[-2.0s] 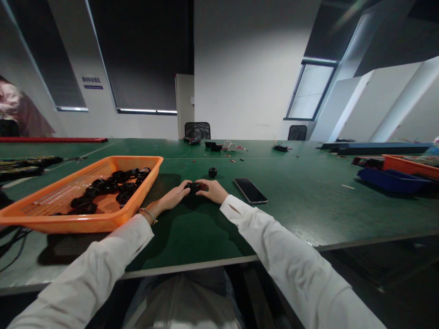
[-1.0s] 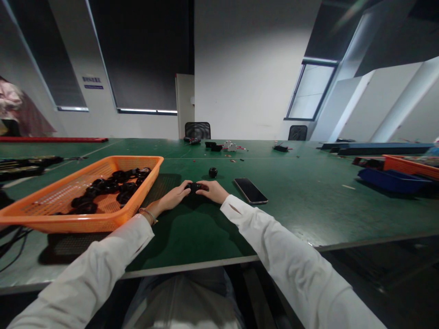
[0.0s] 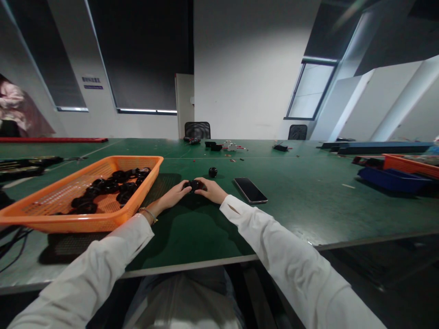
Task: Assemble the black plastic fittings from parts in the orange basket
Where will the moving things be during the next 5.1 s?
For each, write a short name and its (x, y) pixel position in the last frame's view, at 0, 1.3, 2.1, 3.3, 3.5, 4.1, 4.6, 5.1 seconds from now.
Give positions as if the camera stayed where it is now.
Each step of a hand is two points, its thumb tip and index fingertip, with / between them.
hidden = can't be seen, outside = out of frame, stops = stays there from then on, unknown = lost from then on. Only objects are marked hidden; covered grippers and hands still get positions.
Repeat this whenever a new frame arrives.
left hand: (191, 187)/(193, 186) (193, 195)/(194, 186) (181, 182)/(184, 186) (184, 180)/(187, 184) stops
right hand: (195, 193)/(192, 182) (195, 189)/(199, 195) (189, 195)/(187, 185) (191, 185)/(192, 192) (191, 187)/(190, 189) (194, 191)/(188, 178) (191, 191)/(190, 180) (191, 187)/(190, 182)

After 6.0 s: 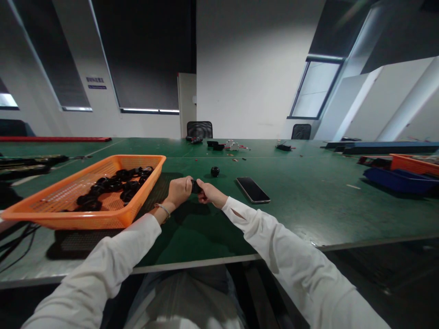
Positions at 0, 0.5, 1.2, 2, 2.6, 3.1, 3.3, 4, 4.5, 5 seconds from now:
right hand: (195, 179)/(198, 190) (194, 189)/(192, 179) (193, 193)/(192, 182) (193, 188)/(193, 181) (195, 181)/(197, 190) (195, 189)/(193, 180) (196, 191)/(191, 179) (193, 192)/(191, 181) (193, 187)/(193, 183) (194, 181)/(195, 190)

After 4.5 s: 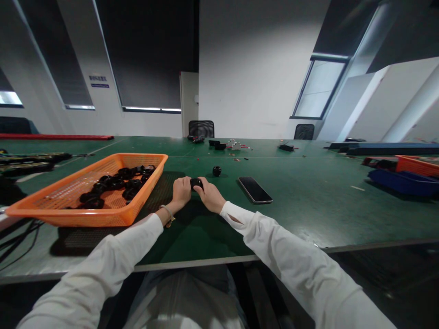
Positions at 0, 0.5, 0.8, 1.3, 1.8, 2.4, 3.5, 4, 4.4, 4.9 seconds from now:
black plastic fitting: (195, 184) (196, 187) (198, 189) (197, 184) (197, 183) (195, 184) (229, 171) (227, 172) stops
left hand: (188, 180)/(192, 185) (190, 180)/(192, 186) (191, 180)/(192, 187) (189, 176)/(194, 182) (189, 177)/(195, 181) (190, 177)/(192, 182) (197, 186)/(195, 180) stops
right hand: (194, 187)/(194, 182) (195, 181)/(197, 189) (199, 181)/(201, 190) (197, 179)/(197, 186) (195, 189)/(194, 179) (196, 180)/(193, 183) (226, 171)/(228, 166) (225, 173)/(226, 169) stops

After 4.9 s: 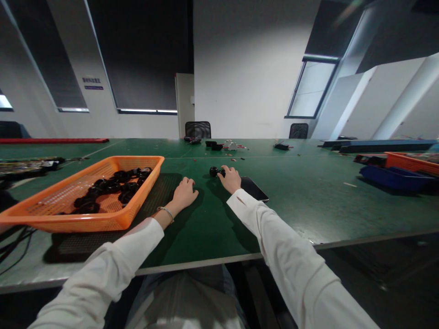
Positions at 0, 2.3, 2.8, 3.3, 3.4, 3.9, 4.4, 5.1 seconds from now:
black plastic fitting body: hidden hidden (134, 174) (124, 144) (130, 137) (191, 185) (198, 185) (202, 190)
black plastic ring nut: hidden hidden hidden (129, 157) (137, 151) (167, 172) (191, 190) (189, 193)
left hand: (195, 190)/(194, 186) (122, 179)/(116, 183) (138, 177)/(125, 174) (131, 147)/(118, 145) (137, 139)/(121, 135) (193, 189)/(187, 183) (196, 191)/(191, 184) (191, 197)/(189, 192)
right hand: (219, 173)/(221, 168) (191, 200)/(187, 183) (190, 200)/(187, 183) (190, 200)/(187, 184) (191, 200)/(187, 183) (201, 188)/(197, 178) (193, 192)/(191, 183) (197, 194)/(196, 188)

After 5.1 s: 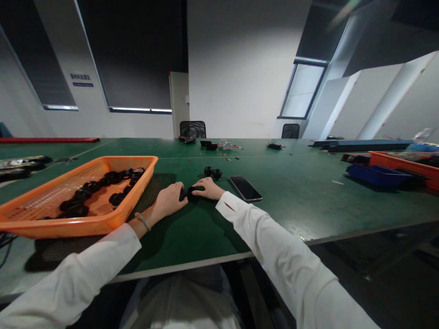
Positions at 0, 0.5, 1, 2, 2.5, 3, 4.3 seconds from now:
black plastic fitting body: (196, 190) (191, 188) (192, 179) (190, 181) stops
black plastic ring nut: (182, 194) (184, 183) (186, 177) (184, 181) stops
left hand: (185, 198)/(183, 192) (183, 185)/(183, 179) (188, 184)/(184, 175) (184, 185)/(182, 179) stops
right hand: (191, 194)/(190, 188) (190, 186)/(188, 177) (189, 187)/(187, 176) (192, 185)/(191, 178) (191, 187)/(189, 179) stops

